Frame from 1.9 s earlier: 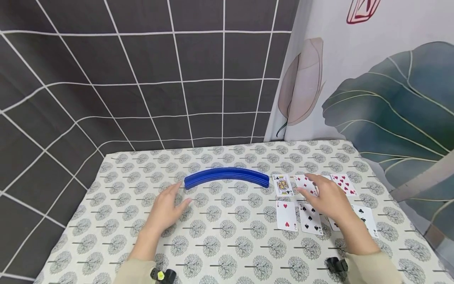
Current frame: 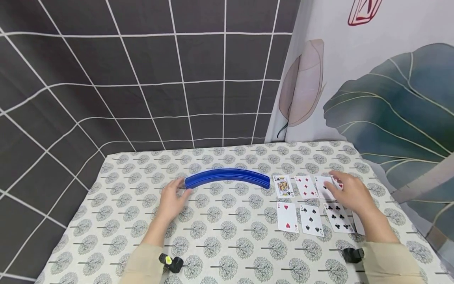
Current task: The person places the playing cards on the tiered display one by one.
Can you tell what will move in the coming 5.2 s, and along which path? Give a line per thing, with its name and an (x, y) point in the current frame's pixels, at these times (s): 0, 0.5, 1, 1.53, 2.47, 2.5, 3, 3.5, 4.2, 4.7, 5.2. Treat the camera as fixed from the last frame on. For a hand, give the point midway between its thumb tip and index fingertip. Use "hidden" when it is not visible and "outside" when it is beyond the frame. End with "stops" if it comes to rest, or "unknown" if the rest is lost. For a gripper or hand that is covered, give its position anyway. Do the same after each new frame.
nine of hearts playing card: (339, 182) (339, 182) (339, 182) (339, 182) (339, 182) (339, 182) (341, 183) (343, 184) (351, 185) (350, 181) (343, 176)
right hand: (332, 177) (335, 178) (341, 179) (347, 186) unknown

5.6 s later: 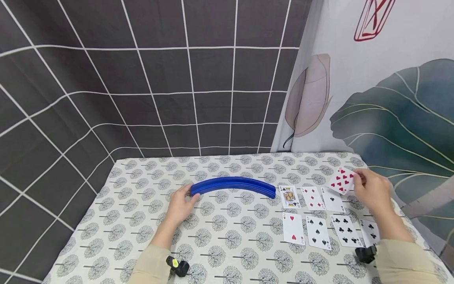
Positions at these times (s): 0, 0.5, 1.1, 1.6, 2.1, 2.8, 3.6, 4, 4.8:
nine of hearts playing card: (342, 181) (330, 177) (319, 175) (308, 174) (299, 172) (284, 169) (268, 169) (261, 170) (249, 169)
right hand: (362, 174) (349, 170) (335, 168) (324, 167) (315, 165) (299, 163) (281, 162) (275, 163) (261, 163)

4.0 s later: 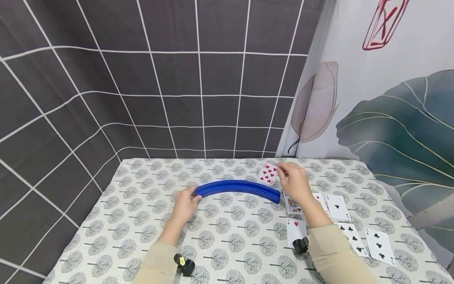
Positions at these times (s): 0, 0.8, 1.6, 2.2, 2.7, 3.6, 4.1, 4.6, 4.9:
nine of hearts playing card: (267, 174) (255, 173) (241, 173) (233, 176) (228, 176) (219, 177) (216, 177) (214, 178) (212, 178)
right hand: (280, 168) (266, 167) (251, 167) (243, 169) (238, 170) (229, 171) (226, 172) (222, 172) (220, 171)

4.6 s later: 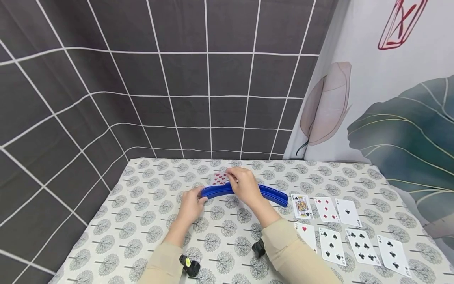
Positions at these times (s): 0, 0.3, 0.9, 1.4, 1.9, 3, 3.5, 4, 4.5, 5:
right hand: (228, 174) (227, 173) (225, 174) (226, 174) (224, 173) (227, 175) (238, 179) (247, 181) (258, 179) (274, 180)

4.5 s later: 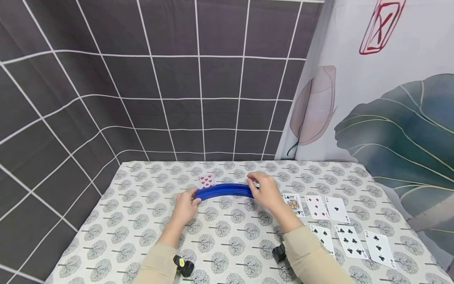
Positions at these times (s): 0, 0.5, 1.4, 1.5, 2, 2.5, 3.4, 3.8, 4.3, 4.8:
right hand: (251, 179) (266, 180) (282, 181) (283, 181) (292, 183) (300, 187) (314, 193) (320, 195) (327, 198) (337, 203)

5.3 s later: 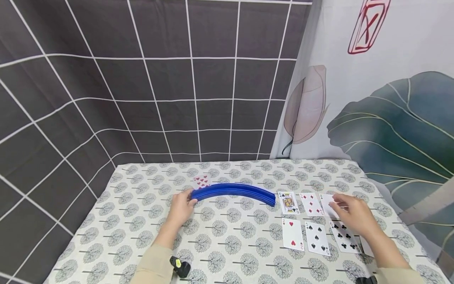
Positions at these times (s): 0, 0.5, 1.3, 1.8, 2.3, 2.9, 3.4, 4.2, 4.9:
three of clubs playing card: (367, 246) (367, 246) (367, 246) (367, 246) (367, 246) (367, 246) (372, 238) (374, 223) (365, 208)
right hand: (337, 201) (344, 206) (353, 213) (358, 220) (362, 232) (372, 237) (374, 236) (383, 210) (380, 202)

